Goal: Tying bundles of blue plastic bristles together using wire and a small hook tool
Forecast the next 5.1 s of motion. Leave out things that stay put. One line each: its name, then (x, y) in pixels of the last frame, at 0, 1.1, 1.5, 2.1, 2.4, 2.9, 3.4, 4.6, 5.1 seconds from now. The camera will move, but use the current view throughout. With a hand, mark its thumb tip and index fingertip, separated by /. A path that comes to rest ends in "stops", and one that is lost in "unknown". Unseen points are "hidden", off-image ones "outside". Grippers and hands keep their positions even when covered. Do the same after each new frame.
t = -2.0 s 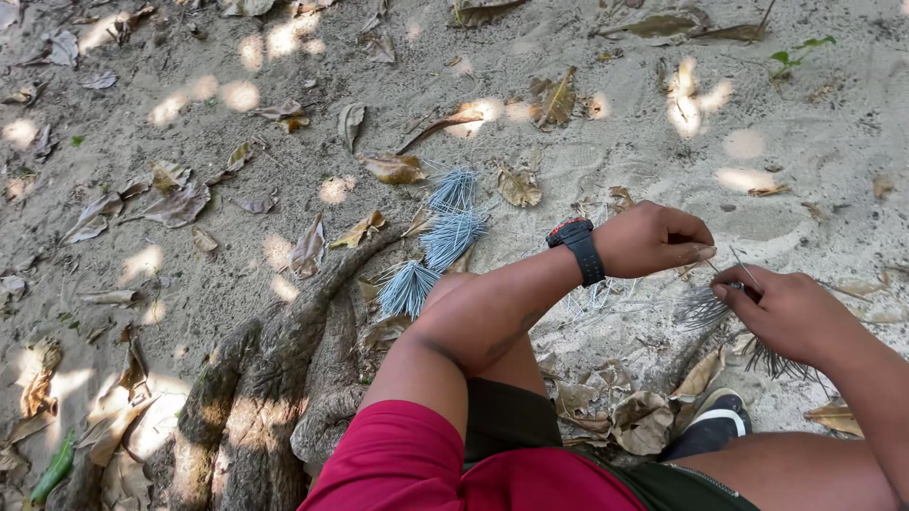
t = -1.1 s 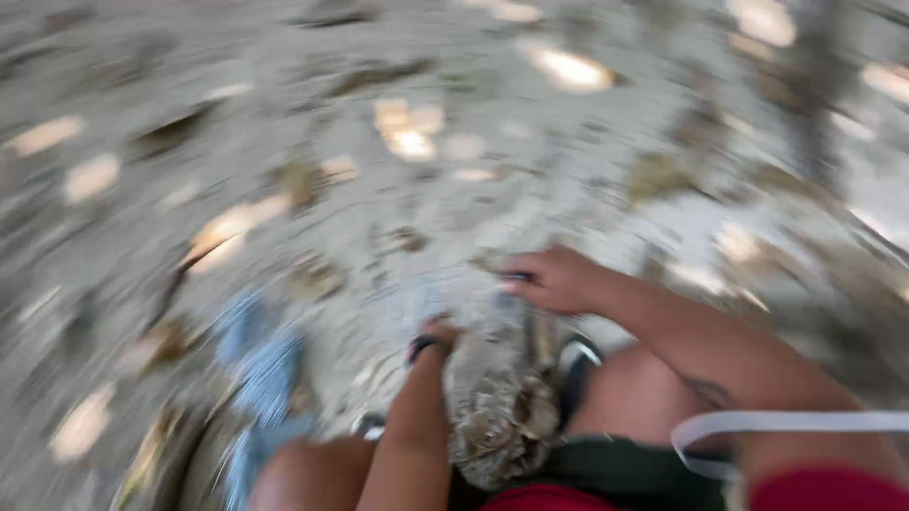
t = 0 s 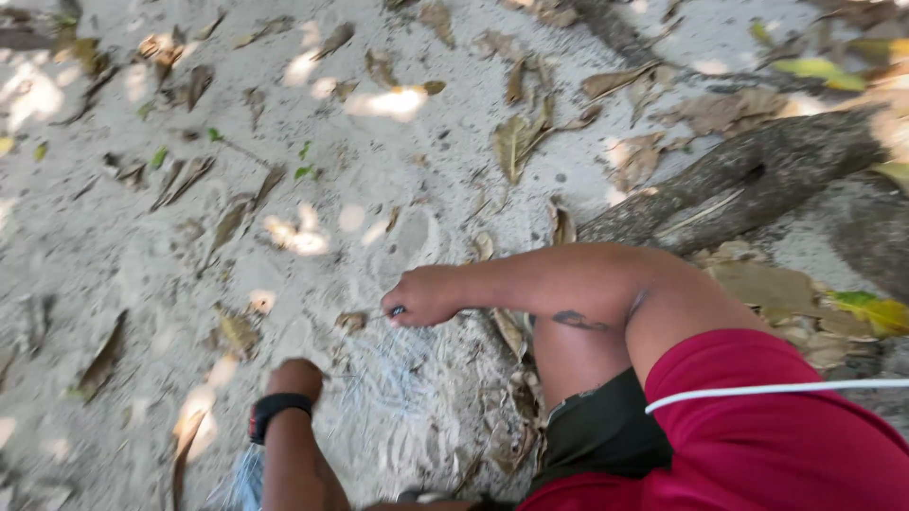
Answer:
bundle of blue-grey bristles on a U-shaped wire: (396, 318) (416, 336) (415, 339) (413, 341) (415, 350) (404, 357) (383, 367) (381, 356) (388, 362)
single blue plastic bristle: hidden (367, 360) (372, 362) (348, 369) (356, 369) hidden hidden hidden hidden
left hand: (314, 369)/(305, 367) (353, 353)/(349, 334) (360, 353)/(356, 338) (306, 363)/(304, 336) (305, 371)/(302, 323) (328, 344)/(339, 326) (411, 376)/(403, 381) (316, 398)/(317, 403) (253, 418)/(259, 416)
right hand: (399, 322)/(401, 318) (410, 344)/(415, 341) (410, 349)/(416, 342) (405, 348)/(387, 320) (411, 361)/(389, 334) (399, 374)/(365, 341) (385, 370)/(360, 359) (376, 363)/(364, 353) (380, 367)/(372, 358)

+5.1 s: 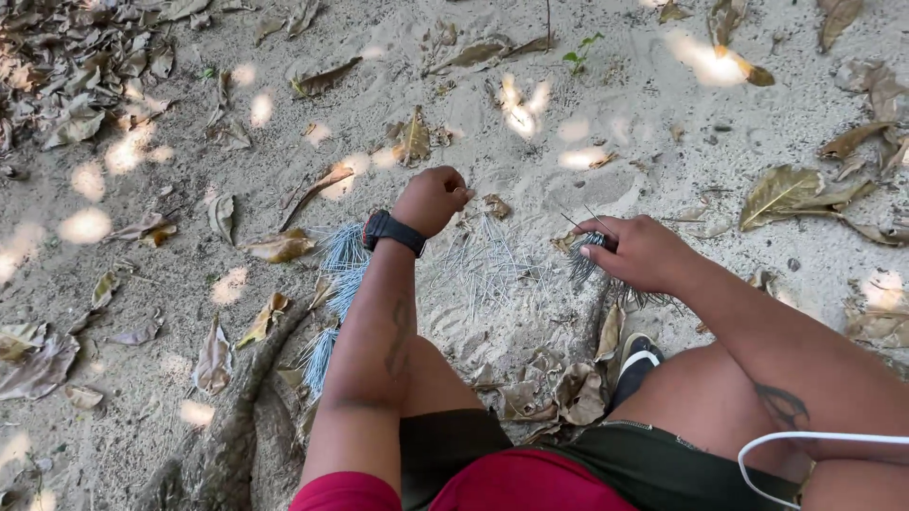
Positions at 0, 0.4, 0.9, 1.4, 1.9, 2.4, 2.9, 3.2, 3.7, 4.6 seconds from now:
bundle of blue-grey bristles on a U-shaped wire: (594, 253) (593, 252) (590, 255) (590, 258) (589, 247) (591, 245) (584, 232) (584, 217) (582, 219) (577, 239)
single blue plastic bristle: hidden (523, 201) (555, 241) (557, 246) (525, 170) hidden hidden hidden hidden hidden
left hand: (461, 191)/(461, 194) (504, 202)/(509, 198) (550, 242)/(552, 237) (553, 252)/(555, 247) (513, 201)/(515, 183) (532, 245)/(537, 218) (521, 271)/(518, 262) (546, 286)/(535, 274) (524, 263)/(528, 258) (495, 192)/(498, 182)
right hand: (589, 249)/(580, 237) (591, 252)/(581, 239) (590, 259)/(576, 245) (586, 263)/(575, 246) (587, 247)/(585, 198) (586, 242)/(585, 193) (579, 231)/(577, 222) (583, 214)/(582, 211) (583, 219)/(582, 212) (580, 234)/(576, 228)

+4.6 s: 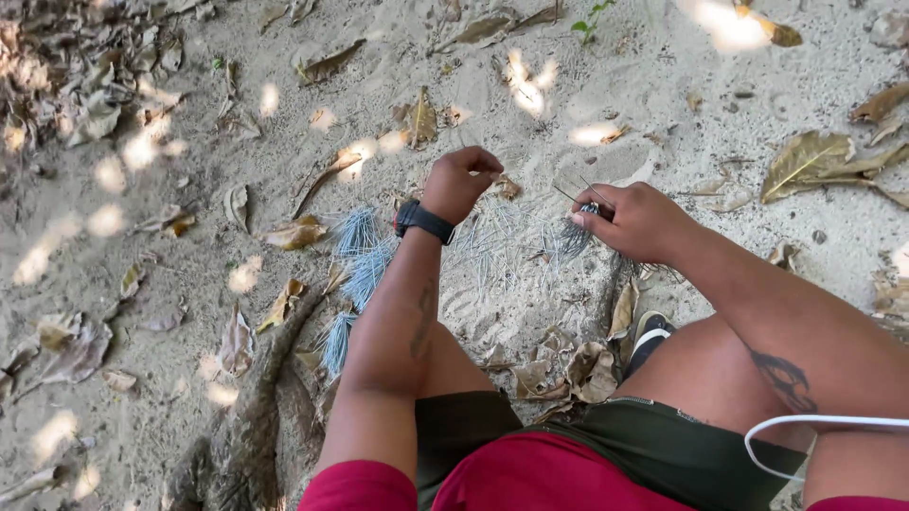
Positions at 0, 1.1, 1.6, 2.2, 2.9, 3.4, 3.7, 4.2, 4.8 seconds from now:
bundle of blue-grey bristles on a U-shaped wire: (582, 223) (585, 219) (594, 228) (587, 224) (625, 230) (618, 235) (612, 234) (596, 225) (593, 228)
left hand: (496, 180)/(499, 170) (506, 201)/(516, 199) (518, 221)/(537, 223) (505, 245)/(500, 243) (523, 288)/(520, 289) (523, 304)/(515, 297) (526, 262)/(523, 269) (489, 196)/(495, 205) (480, 136)/(503, 173)
right hand: (585, 218)/(581, 211) (579, 218)/(572, 191) (586, 235)/(582, 176) (589, 210)/(585, 205) (639, 216)/(634, 209) (624, 217)/(622, 213) (613, 216)/(610, 210) (586, 209)/(587, 205) (583, 215)/(581, 214)

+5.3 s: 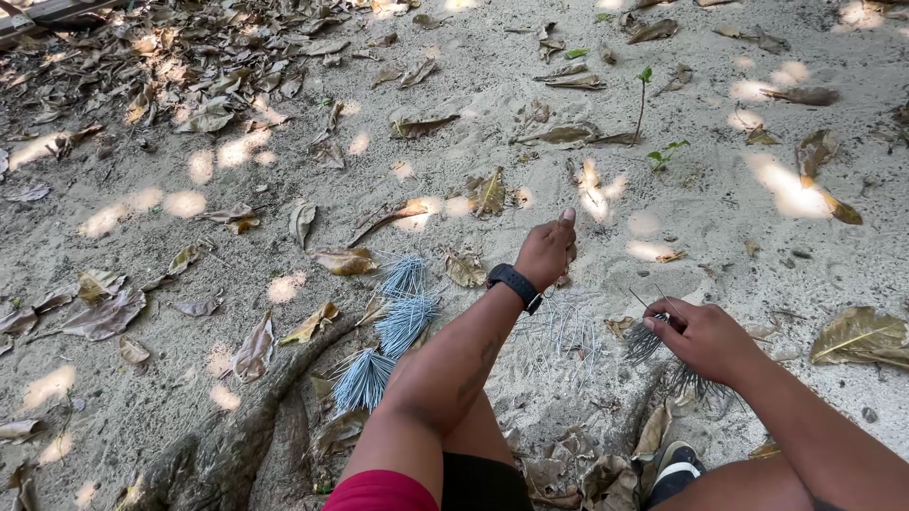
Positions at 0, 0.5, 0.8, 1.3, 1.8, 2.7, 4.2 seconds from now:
bundle of blue-grey bristles on a U-shaped wire: (659, 338) (659, 349) (658, 325) (662, 307) (655, 287) (736, 278) (674, 332)
single blue plastic bristle: (571, 227) (563, 222) (590, 229) hidden hidden hidden hidden
left hand: (570, 209)/(567, 250) (573, 221)/(588, 227) (578, 211)/(566, 207) (613, 261)/(605, 273) (557, 339)/(552, 334) (583, 328)/(578, 320) (586, 323)/(595, 316)
right hand: (652, 325)/(651, 321) (651, 333)/(651, 331) (650, 319)/(652, 313) (650, 297)/(666, 250) (659, 275)/(658, 274) (725, 275)/(723, 267) (667, 314)/(663, 306)

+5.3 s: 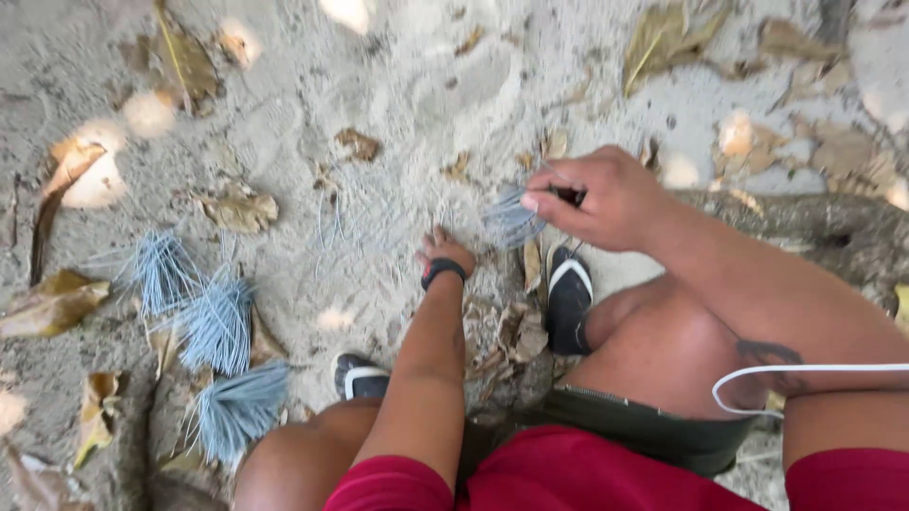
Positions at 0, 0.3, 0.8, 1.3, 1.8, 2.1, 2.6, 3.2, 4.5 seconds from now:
bundle of blue-grey bristles on a U-shaped wire: (533, 210) (530, 210) (554, 227) (578, 223) (571, 237) (570, 241) (518, 211) (506, 195) (550, 224)
single blue plastic bristle: hidden hidden (399, 138) (483, 180) (486, 207) (480, 210) hidden hidden hidden
left hand: (467, 248)/(447, 231) (438, 214)/(436, 215) (399, 189)/(398, 165) (467, 208)/(474, 192) (471, 225)/(476, 209) (461, 224)/(462, 208) (362, 226)/(352, 228) (360, 234)/(357, 235) (408, 193)/(410, 185)
right hand: (533, 204)/(521, 198) (530, 200)/(522, 198) (551, 208)/(532, 195) (560, 210)/(531, 175) (552, 231)/(523, 181) (555, 233)/(522, 193) (527, 205)/(513, 189) (510, 190)/(498, 176) (536, 206)/(509, 182)

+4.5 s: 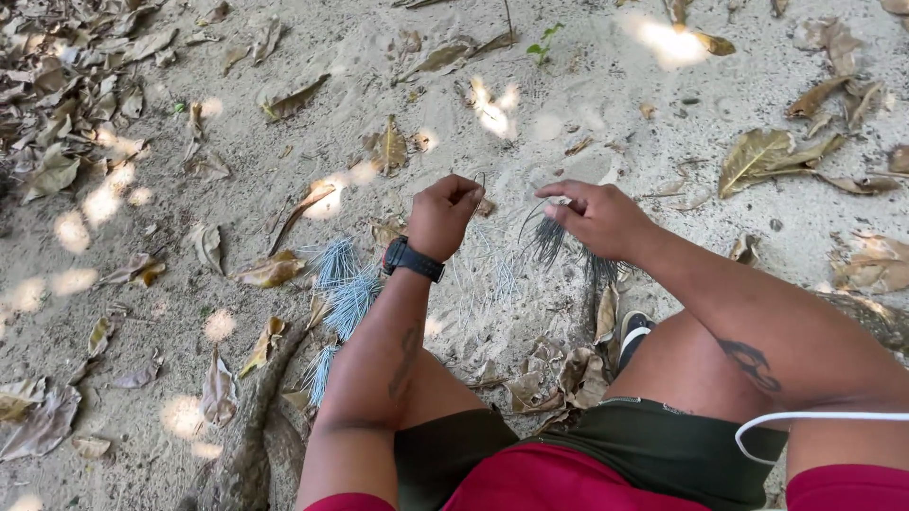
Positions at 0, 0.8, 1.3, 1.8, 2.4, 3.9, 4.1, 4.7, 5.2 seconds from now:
bundle of blue-grey bristles on a U-shaped wire: (564, 230) (555, 231) (546, 203) (556, 183) (561, 180) (555, 201) (547, 208) (564, 233) (541, 215)
left hand: (473, 193)/(477, 190) (513, 231)/(512, 226) (498, 270)/(496, 268) (513, 291)/(500, 277) (475, 259)/(480, 241) (501, 300)/(500, 298) (501, 282)/(504, 283) (467, 212)/(474, 197) (469, 159)/(486, 148)
right hand: (550, 210)/(540, 196) (547, 214)/(534, 208) (544, 191)/(542, 186) (560, 180)/(557, 175) (558, 183)/(552, 175) (551, 195)/(548, 195) (547, 204)/(546, 201) (548, 218)/(546, 216) (541, 202)/(537, 197)

